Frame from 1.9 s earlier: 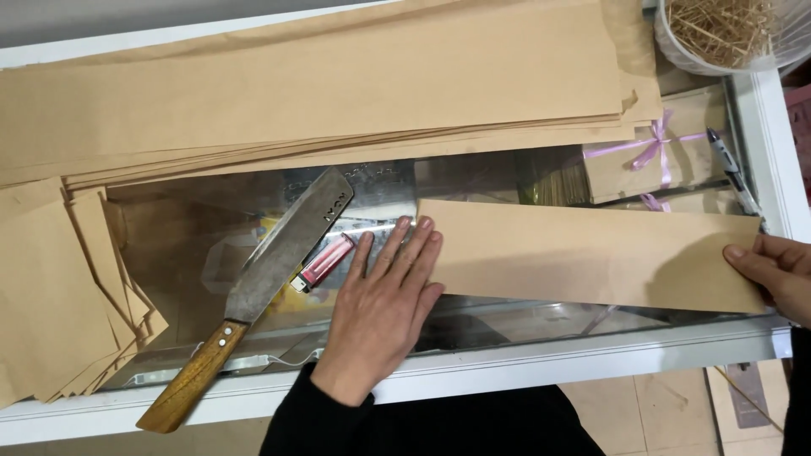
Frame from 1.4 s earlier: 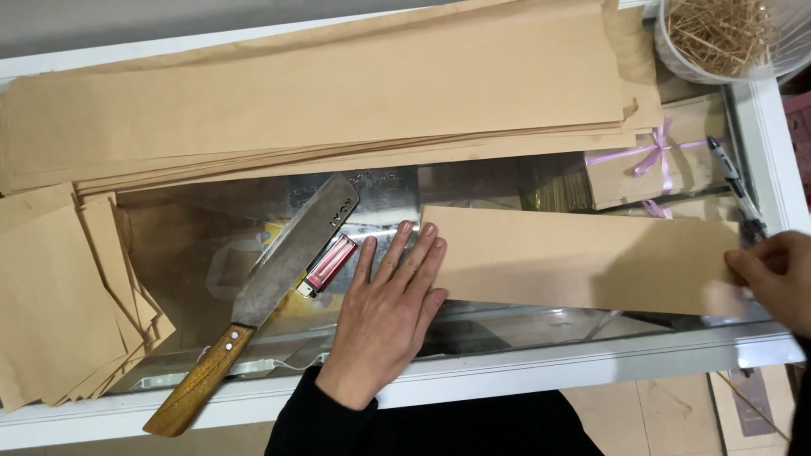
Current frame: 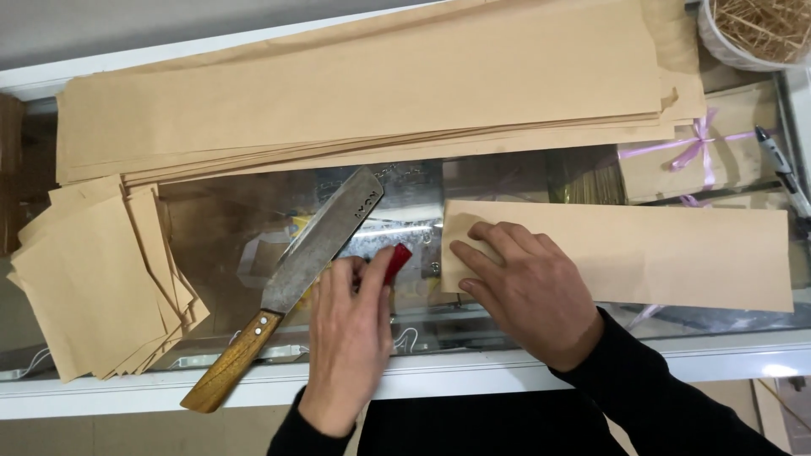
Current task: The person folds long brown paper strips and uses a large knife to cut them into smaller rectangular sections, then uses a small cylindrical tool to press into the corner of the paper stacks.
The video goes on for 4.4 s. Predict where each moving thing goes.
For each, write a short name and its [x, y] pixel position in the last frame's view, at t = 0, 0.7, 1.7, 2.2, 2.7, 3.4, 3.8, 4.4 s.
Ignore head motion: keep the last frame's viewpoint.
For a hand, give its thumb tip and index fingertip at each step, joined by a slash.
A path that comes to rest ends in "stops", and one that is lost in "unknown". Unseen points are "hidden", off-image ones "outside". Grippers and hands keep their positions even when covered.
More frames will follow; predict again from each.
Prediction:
red lighter: [394, 262] [446, 248] [440, 183] [441, 245] [441, 279] [438, 230] [426, 195] [404, 252]
folded brown paper strip: [616, 255] [619, 251] [615, 252] [613, 255] [611, 252] [612, 253] [612, 250] [617, 276]
left hand: [383, 292]/[385, 250] [446, 257]/[454, 237] [431, 195]/[435, 191] [427, 254]/[437, 249] [404, 295]/[442, 283] [417, 245]/[433, 237] [428, 200]/[433, 151] [411, 265]/[378, 263]
right hand: [459, 283]/[456, 243] [458, 281]/[453, 238] [454, 285]/[451, 242] [458, 279]/[449, 236] [456, 280]/[452, 242] [460, 282]/[449, 240] [469, 292]/[458, 245] [545, 252]/[558, 196]

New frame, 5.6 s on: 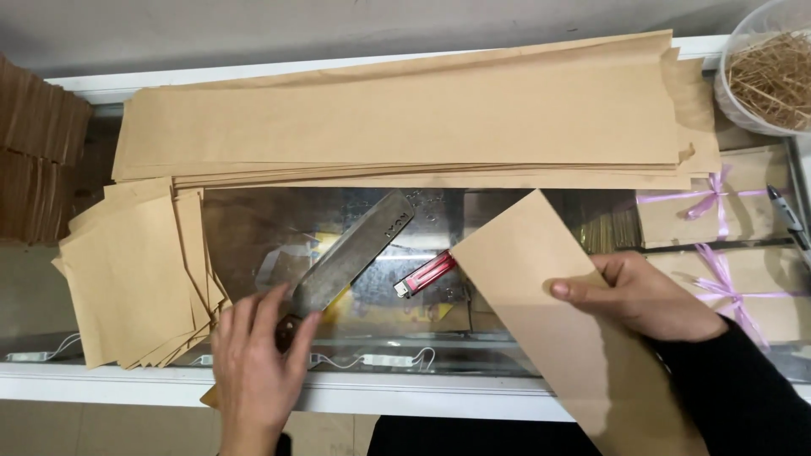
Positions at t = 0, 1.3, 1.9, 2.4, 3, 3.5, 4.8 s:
large knife with wooden handle: [322, 286] [398, 276] [421, 268] [452, 260] [452, 270] [449, 274] [434, 274]
folded brown paper strip: [577, 329] [624, 315] [601, 324] [594, 336] [589, 341] [587, 341] [603, 341]
left hand: [316, 320]/[284, 285] [367, 319]/[343, 286] [403, 306]/[374, 276] [438, 295]/[411, 261] [438, 303]/[414, 269] [431, 308]/[406, 273] [416, 311]/[391, 275]
right hand: [551, 287]/[562, 310] [622, 251]/[603, 260] [587, 262]/[577, 268] [568, 277]/[604, 304] [562, 283]/[620, 303] [561, 284]/[625, 306] [575, 285]/[630, 307]

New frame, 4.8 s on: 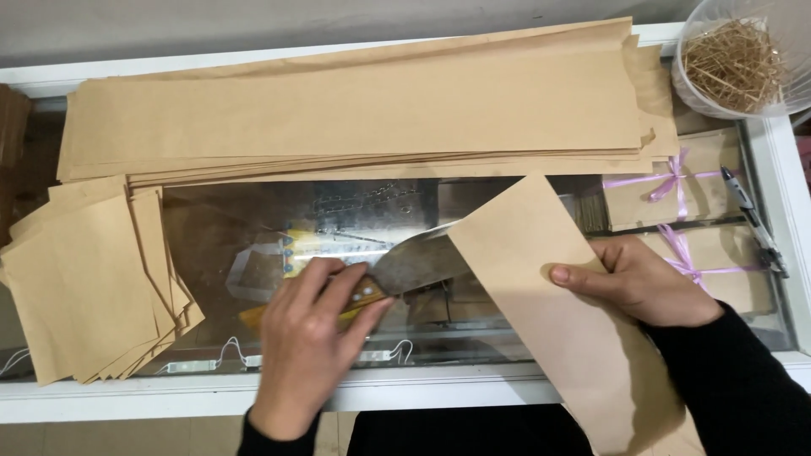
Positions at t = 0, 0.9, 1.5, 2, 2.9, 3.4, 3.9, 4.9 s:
large knife with wooden handle: [408, 266] [423, 266] [423, 267] [421, 266] [398, 267] [417, 267] [428, 264] [269, 238]
folded brown paper strip: [575, 324] [563, 325] [563, 325] [558, 329] [575, 329] [564, 340] [558, 344] [576, 290]
left hand: [392, 305]/[364, 269] [412, 298]/[387, 265] [410, 300]/[386, 265] [414, 298]/[390, 262] [377, 302]/[352, 268] [403, 304]/[380, 267] [416, 300]/[393, 263] [278, 276]/[239, 266]
right hand: [547, 271]/[599, 289] [535, 280]/[595, 289] [537, 284]/[576, 307] [535, 285]/[524, 299] [555, 285]/[578, 306] [540, 299]/[536, 317] [534, 307]/[550, 327] [542, 222]/[544, 207]

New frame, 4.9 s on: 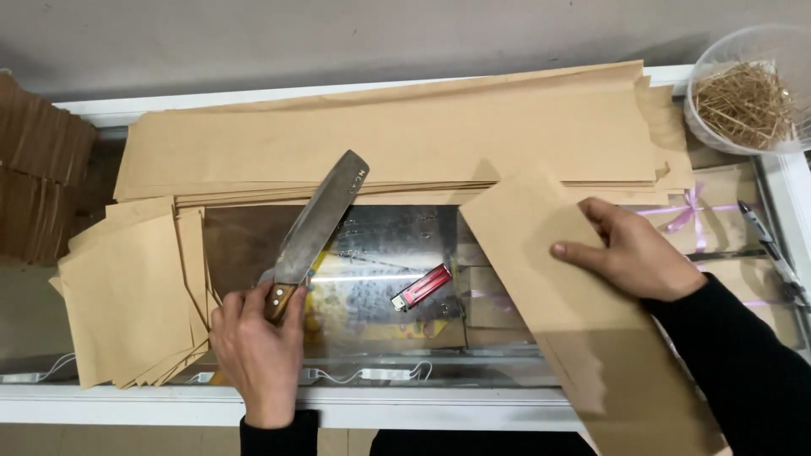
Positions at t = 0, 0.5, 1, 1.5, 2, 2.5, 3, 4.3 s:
red lighter: [421, 288] [427, 283] [356, 266] stops
folded brown paper strip: [590, 317] [592, 301] [539, 306] [403, 267] [485, 282] [489, 287] stops
left hand: [303, 294]/[267, 283] [431, 324]/[430, 298] [451, 311]/[427, 254] [301, 259]/[313, 294] [445, 313]/[469, 276] [521, 349]/[511, 287] [463, 306]/[450, 251] [440, 300]/[439, 252]
right hand: [556, 249]/[558, 235] [586, 210]/[581, 216] [535, 239]/[514, 242] [543, 318]/[540, 327] [554, 286]/[570, 306] [561, 268]/[564, 305] [549, 287]/[570, 308] [551, 289]/[567, 315]

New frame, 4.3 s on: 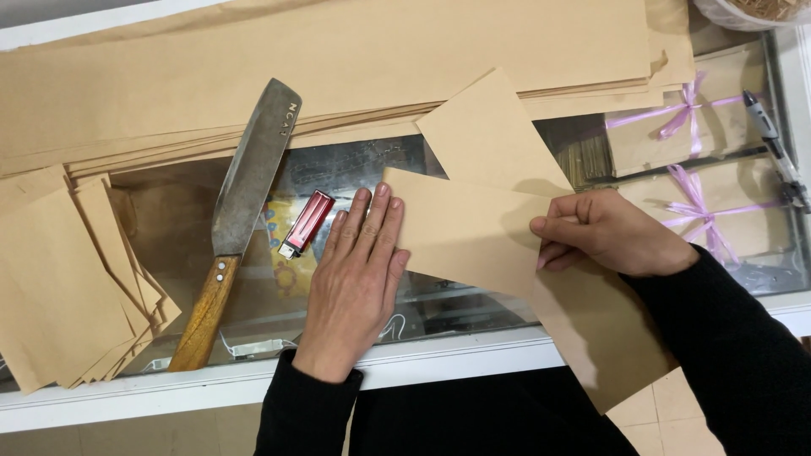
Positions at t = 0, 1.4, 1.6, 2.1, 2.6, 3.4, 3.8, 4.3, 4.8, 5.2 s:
red lighter: [307, 224] [307, 224] [307, 224] [311, 215] [378, 228] [392, 187] [392, 172] [392, 197] [386, 223] [384, 249]
left hand: [406, 254]/[398, 199] [427, 261]/[411, 207] [427, 259]/[413, 209] [313, 244]/[294, 226] [383, 239]/[384, 219] [387, 197]/[396, 194] [389, 183]/[393, 172] [393, 215]/[394, 207] [383, 240]/[386, 232] [373, 264]/[385, 259]
right hand: [531, 222]/[549, 249] [454, 242]/[432, 231] [431, 242]/[414, 218] [416, 264]/[409, 226] [413, 274]/[406, 230] stops

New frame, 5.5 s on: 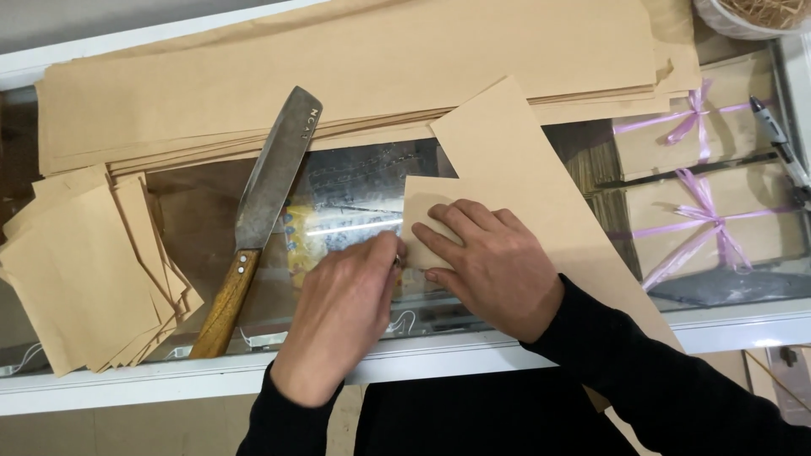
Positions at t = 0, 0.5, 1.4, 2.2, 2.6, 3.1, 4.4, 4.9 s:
large knife with wooden handle: [258, 215] [258, 215] [258, 215] [258, 215] [258, 215] [258, 215] [252, 228] [341, 256]
red lighter: [399, 258] [402, 194] [391, 274] [359, 271] [349, 277] [333, 289] stops
folded brown paper strip: [479, 225] [477, 224] [471, 227] [484, 209] [445, 235] [448, 246] [536, 202] [555, 194]
left hand: [384, 270]/[393, 268] [398, 197]/[391, 209] [399, 284]/[403, 249] [378, 269]/[357, 235] [395, 236]/[390, 224] [384, 253]/[376, 261] [260, 277]/[209, 249] [318, 313]/[286, 282]
right hand: [425, 277]/[416, 226] [424, 277]/[417, 226] [461, 248]/[456, 190] [512, 204]/[524, 210] [492, 242]/[503, 245] [490, 262]/[467, 244] [555, 205]/[556, 229] [573, 194]/[564, 213]

